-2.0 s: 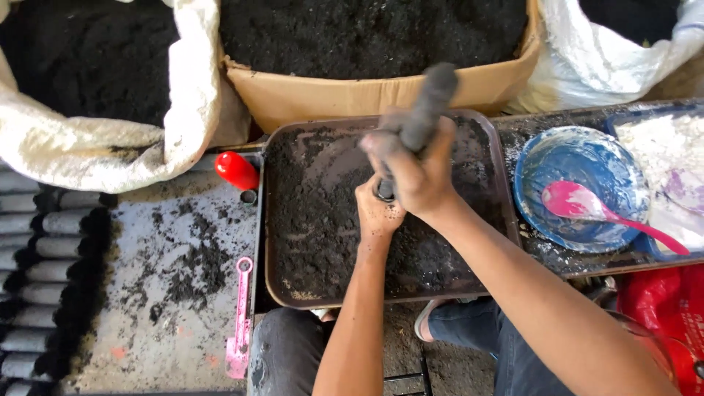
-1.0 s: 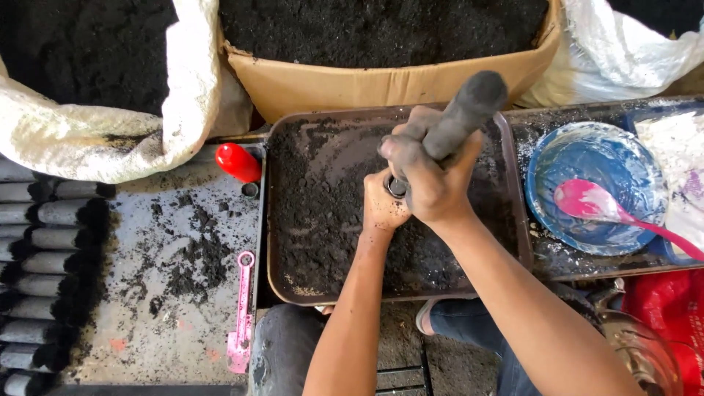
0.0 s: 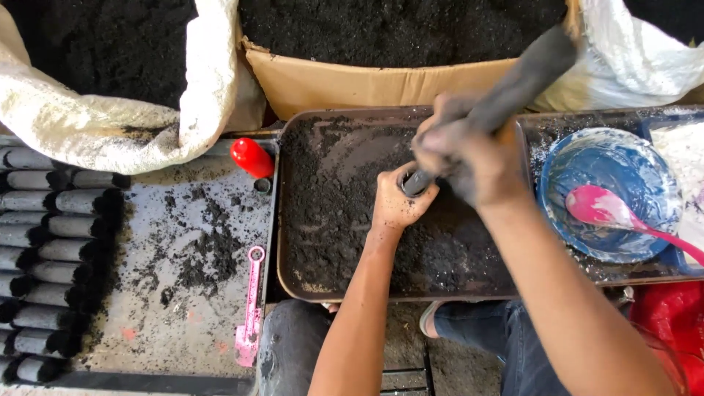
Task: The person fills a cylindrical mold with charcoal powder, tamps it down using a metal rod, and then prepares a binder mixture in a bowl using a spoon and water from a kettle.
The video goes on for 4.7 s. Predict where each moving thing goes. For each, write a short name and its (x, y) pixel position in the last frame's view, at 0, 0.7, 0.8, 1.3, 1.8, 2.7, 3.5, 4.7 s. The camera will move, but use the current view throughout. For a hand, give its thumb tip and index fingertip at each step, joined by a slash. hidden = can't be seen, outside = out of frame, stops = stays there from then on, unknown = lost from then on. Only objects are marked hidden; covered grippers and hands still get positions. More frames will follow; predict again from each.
dark metal tamping rod: (468, 130) (453, 144) (442, 149) (521, 134) (443, 143) (455, 138) (443, 136) (458, 133)
right hand: (429, 138)/(464, 152) (405, 133)/(444, 173) (393, 133)/(438, 172) (460, 137)/(495, 157) (398, 142)/(449, 167) (407, 126)/(453, 164) (393, 135)/(443, 155) (407, 119)/(450, 162)

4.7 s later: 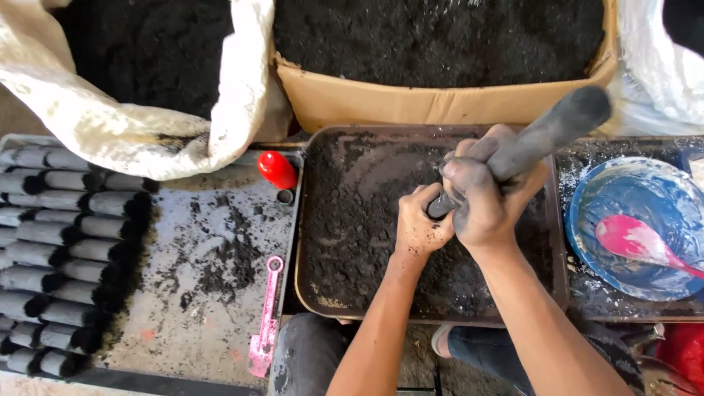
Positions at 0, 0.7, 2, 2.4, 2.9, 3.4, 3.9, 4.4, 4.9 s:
dark metal tamping rod: (495, 167) (488, 163) (530, 274) (520, 395) (452, 374) (434, 369) stops
silver cylindrical mold: (435, 208) (431, 209) (437, 267) (416, 244) (400, 272) (388, 280) (383, 274) (394, 274) (391, 276)
left hand: (460, 207)/(445, 210) (454, 207)/(442, 212) (419, 251)/(418, 242) (414, 241)/(433, 244) (409, 283)/(380, 233) (366, 253)/(366, 244) (365, 245)/(386, 247) (382, 246)/(399, 254) (378, 249)/(394, 257)
right hand: (442, 150)/(486, 195) (443, 161)/(470, 193) (477, 262)/(500, 293) outside/(500, 374) outside/(477, 388) outside/(454, 381) (446, 393)/(447, 370) (444, 395)/(441, 377) outside/(439, 378)

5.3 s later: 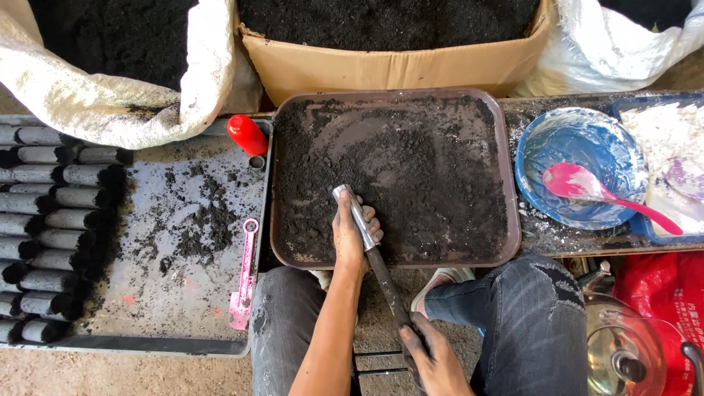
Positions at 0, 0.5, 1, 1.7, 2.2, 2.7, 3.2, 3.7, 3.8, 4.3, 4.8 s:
dark metal tamping rod: (397, 306) (397, 306) (396, 307) (393, 306) (392, 307) (394, 310) (421, 295) (432, 285) (431, 286) (432, 286) (417, 287)
silver cylindrical mold: (356, 218) (355, 218) (356, 219) (355, 219) (355, 219) (360, 224) (305, 177) (333, 203) (331, 205) (345, 205) (360, 204)
left hand: (343, 194)/(360, 204) (338, 194)/(358, 201) (343, 196)/(360, 204) (344, 195)/(359, 205) (346, 193)/(361, 206) (351, 191)/(364, 210) (327, 177)/(315, 163) (308, 192)/(329, 196) (306, 192)/(324, 197) (335, 195)/(346, 199) (343, 196)/(365, 198)
right hand: (404, 326)/(406, 315) (407, 326)/(399, 324) (403, 328)/(393, 332) (399, 321)/(389, 335) (400, 315)/(389, 337) (397, 315)/(395, 334) (435, 322)/(423, 332) (437, 306)/(419, 327) (435, 306)/(417, 328) (436, 303)/(415, 327) (430, 310)/(414, 315)

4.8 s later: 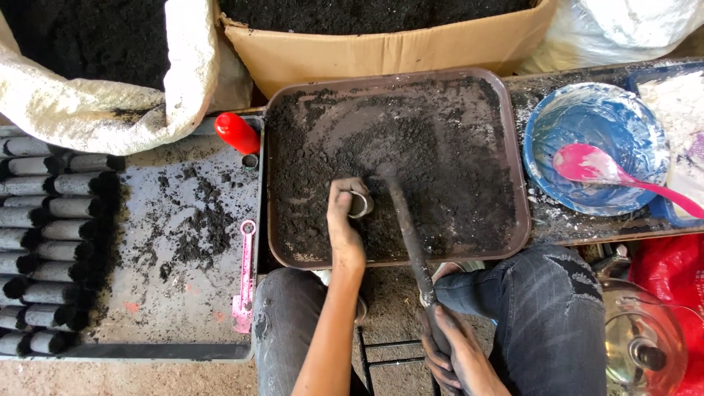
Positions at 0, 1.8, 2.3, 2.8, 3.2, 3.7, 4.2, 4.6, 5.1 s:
dark metal tamping rod: (424, 284) hidden hidden (468, 261) (443, 273) (405, 281) (435, 274) (433, 272) (417, 277)
silver cylindrical mold: (357, 204) hidden hidden hidden (343, 179) (340, 172) (351, 145) (362, 155) (332, 158)

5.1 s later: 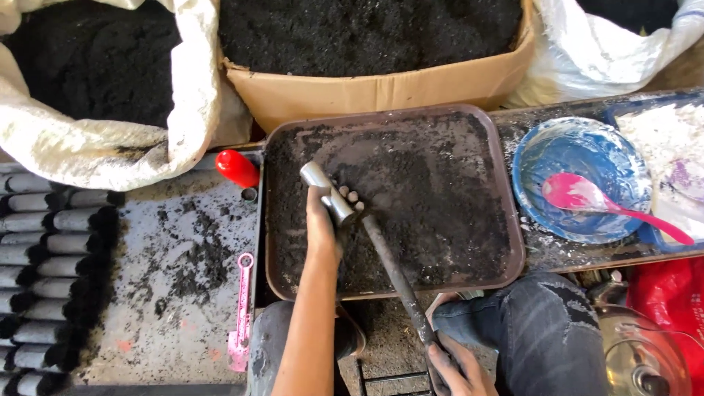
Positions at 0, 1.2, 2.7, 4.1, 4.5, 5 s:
dark metal tamping rod: (414, 309) (420, 205) (394, 305) (397, 310) (389, 300) (397, 284)
silver cylindrical mold: (328, 194) (298, 199) (321, 187) (339, 193) (342, 205) (377, 239)
left hand: (329, 186)/(337, 186) (279, 181)/(299, 184) (316, 172)/(326, 182) (338, 180)/(348, 190) (344, 192)/(349, 202) (381, 223)/(383, 230)
right hand: (424, 369)/(426, 333) (353, 254)/(350, 241) (419, 344)/(418, 340) (414, 337)/(422, 325) (401, 324)/(397, 325) (410, 314)/(406, 311)

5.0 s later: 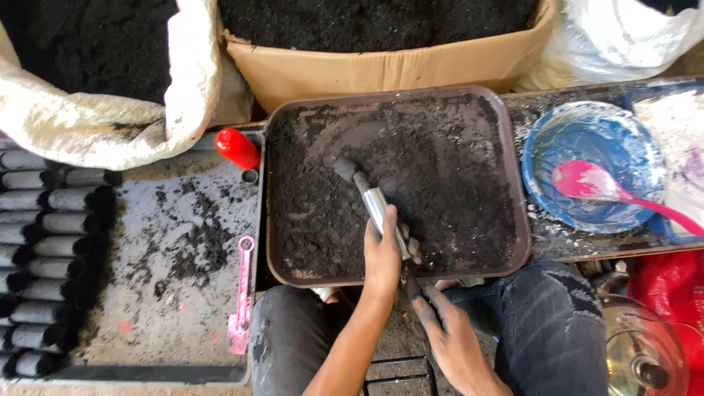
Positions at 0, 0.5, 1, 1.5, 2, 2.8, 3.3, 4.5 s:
dark metal tamping rod: (405, 270) (452, 265) (435, 266) (434, 263) (433, 257) (434, 261) (461, 189) (493, 179)
silver cylindrical mold: (386, 223) (436, 216) (418, 216) (419, 215) (420, 214) (419, 215) (435, 149) (462, 141)
black cylindrical charcoal briquette: (345, 168) (351, 172) (305, 184) (48, 196) (9, 183) (62, 171) hidden hidden
left hand: (391, 207)/(392, 214) (367, 186)/(334, 155) (321, 189)/(301, 167) (88, 199)/(50, 186) (50, 185)/outside (87, 173)/(42, 167) (371, 284)/(395, 258) (393, 214)/(394, 176)
right hand: (417, 300)/(412, 297) (462, 291)/(449, 288) (443, 289)/(436, 296) (445, 276)/(433, 294) (446, 274)/(434, 288) (451, 273)/(440, 288) (464, 209)/(474, 202) (488, 194)/(494, 186)

